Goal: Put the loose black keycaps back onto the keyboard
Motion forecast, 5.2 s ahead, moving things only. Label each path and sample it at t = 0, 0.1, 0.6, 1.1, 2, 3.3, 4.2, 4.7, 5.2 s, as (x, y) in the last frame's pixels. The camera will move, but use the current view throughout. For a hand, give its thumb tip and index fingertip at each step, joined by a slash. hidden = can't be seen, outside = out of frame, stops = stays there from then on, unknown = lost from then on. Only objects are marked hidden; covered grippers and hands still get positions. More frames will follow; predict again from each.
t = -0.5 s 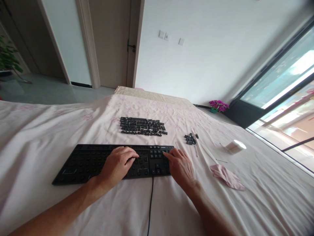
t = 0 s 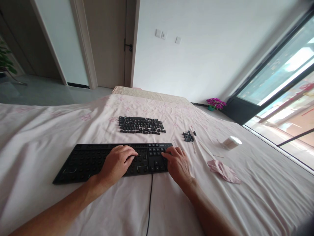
left hand: (133, 156)/(138, 156) (133, 156)/(138, 156) (133, 156)/(138, 156) (133, 157)/(138, 157) (164, 167)/(167, 154) (158, 160)/(165, 157) stops
right hand: (169, 158)/(161, 153) (169, 159)/(160, 154) (172, 159)/(164, 155) (180, 155)/(171, 149) (204, 152)/(199, 144) (191, 132)/(189, 131) (181, 152)/(177, 153) (177, 152)/(173, 149) (173, 153)/(170, 151)

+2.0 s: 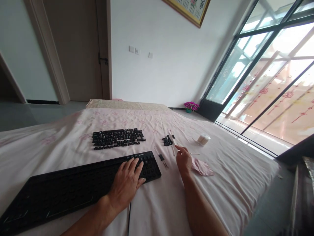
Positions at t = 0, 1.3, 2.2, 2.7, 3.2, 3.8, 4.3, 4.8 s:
left hand: (143, 177)/(144, 163) (135, 172)/(142, 167) stops
right hand: (180, 152)/(176, 146) (169, 136)/(167, 135) (159, 157)/(156, 159) (155, 158)/(152, 156) (151, 160)/(148, 159) (151, 162)/(149, 163) (151, 162)/(148, 163) (156, 168)/(148, 162)

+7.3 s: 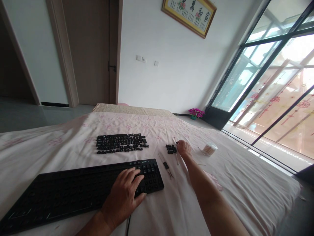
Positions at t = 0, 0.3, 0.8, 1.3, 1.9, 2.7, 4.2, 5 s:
black keycap: (177, 143) (168, 148) (154, 180) (142, 188) (142, 184) (141, 184) (158, 172) (157, 173)
left hand: (142, 192)/(146, 177) (142, 193)/(145, 177) (145, 193)/(145, 175) (147, 196)/(145, 179) (144, 188)/(142, 175) (144, 186)/(144, 178) (142, 191)/(141, 177) (143, 194)/(141, 178)
right hand: (178, 144)/(177, 143) (170, 150)/(170, 144) (156, 178)/(154, 173) (145, 189)/(145, 184) (146, 188)/(145, 174) (144, 188)/(143, 177) (159, 173)/(155, 167) (158, 175)/(156, 174)

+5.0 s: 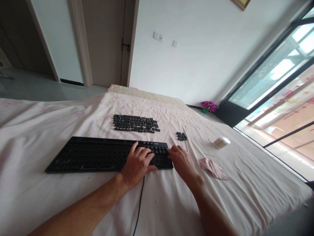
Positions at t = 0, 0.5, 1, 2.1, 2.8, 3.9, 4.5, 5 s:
wire keycap puller with black handle: (178, 150) (178, 150) (178, 150) (178, 150) (178, 150) (163, 144) stops
left hand: (157, 168)/(155, 155) (158, 170)/(155, 156) (156, 170)/(156, 157) (157, 169)/(156, 157) (156, 168)/(156, 157) (155, 145)/(160, 143) (155, 150)/(158, 148) (157, 151)/(159, 150)
right hand: (170, 156)/(168, 155) (169, 156)/(168, 154) (168, 157)/(167, 155) (177, 162)/(167, 155) (183, 157)/(175, 151) (166, 140)/(163, 144) (163, 142)/(159, 146) (163, 144)/(160, 148)

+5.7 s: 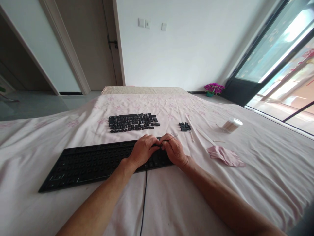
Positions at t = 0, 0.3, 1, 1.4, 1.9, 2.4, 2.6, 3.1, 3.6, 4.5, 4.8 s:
black keycap: hidden hidden (155, 143) (131, 145) (121, 155) (122, 158) (121, 159) (129, 160) (132, 162) (133, 166) (134, 167)
wire keycap puller with black handle: (161, 142) (161, 143) (162, 141) (175, 143) (175, 149) (177, 148) stops
left hand: (160, 148)/(159, 146) (158, 145)/(159, 144) (155, 147)/(154, 135) (129, 144)/(130, 142) (121, 154)/(120, 149) (122, 156)/(120, 151) (121, 157)/(121, 151) (129, 158)/(126, 154) (130, 160)/(130, 156) (133, 166)/(131, 167) (133, 167)/(131, 168)
right hand: (164, 141)/(160, 144) (164, 144)/(157, 143) (168, 140)/(161, 138) (176, 143)/(171, 140) (178, 146)/(168, 140) (127, 165)/(123, 164) (128, 167)/(122, 164) (133, 165)/(129, 157) (134, 164)/(132, 158) (135, 171)/(129, 164) (135, 171)/(130, 166)

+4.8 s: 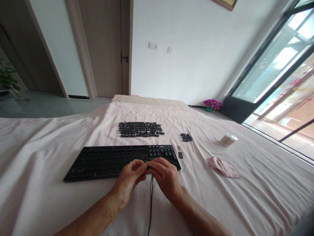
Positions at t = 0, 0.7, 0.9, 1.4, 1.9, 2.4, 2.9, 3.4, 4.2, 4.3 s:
black keycap: (147, 166) (163, 153) stops
left hand: (148, 165)/(144, 167) (125, 149)/(125, 152) (125, 151)/(125, 154) stops
right hand: (148, 169)/(145, 165) (165, 153)/(162, 151) (164, 154)/(162, 152) (163, 154)/(160, 152) (163, 154)/(160, 153) (167, 157)/(161, 152) (164, 155)/(161, 152) stops

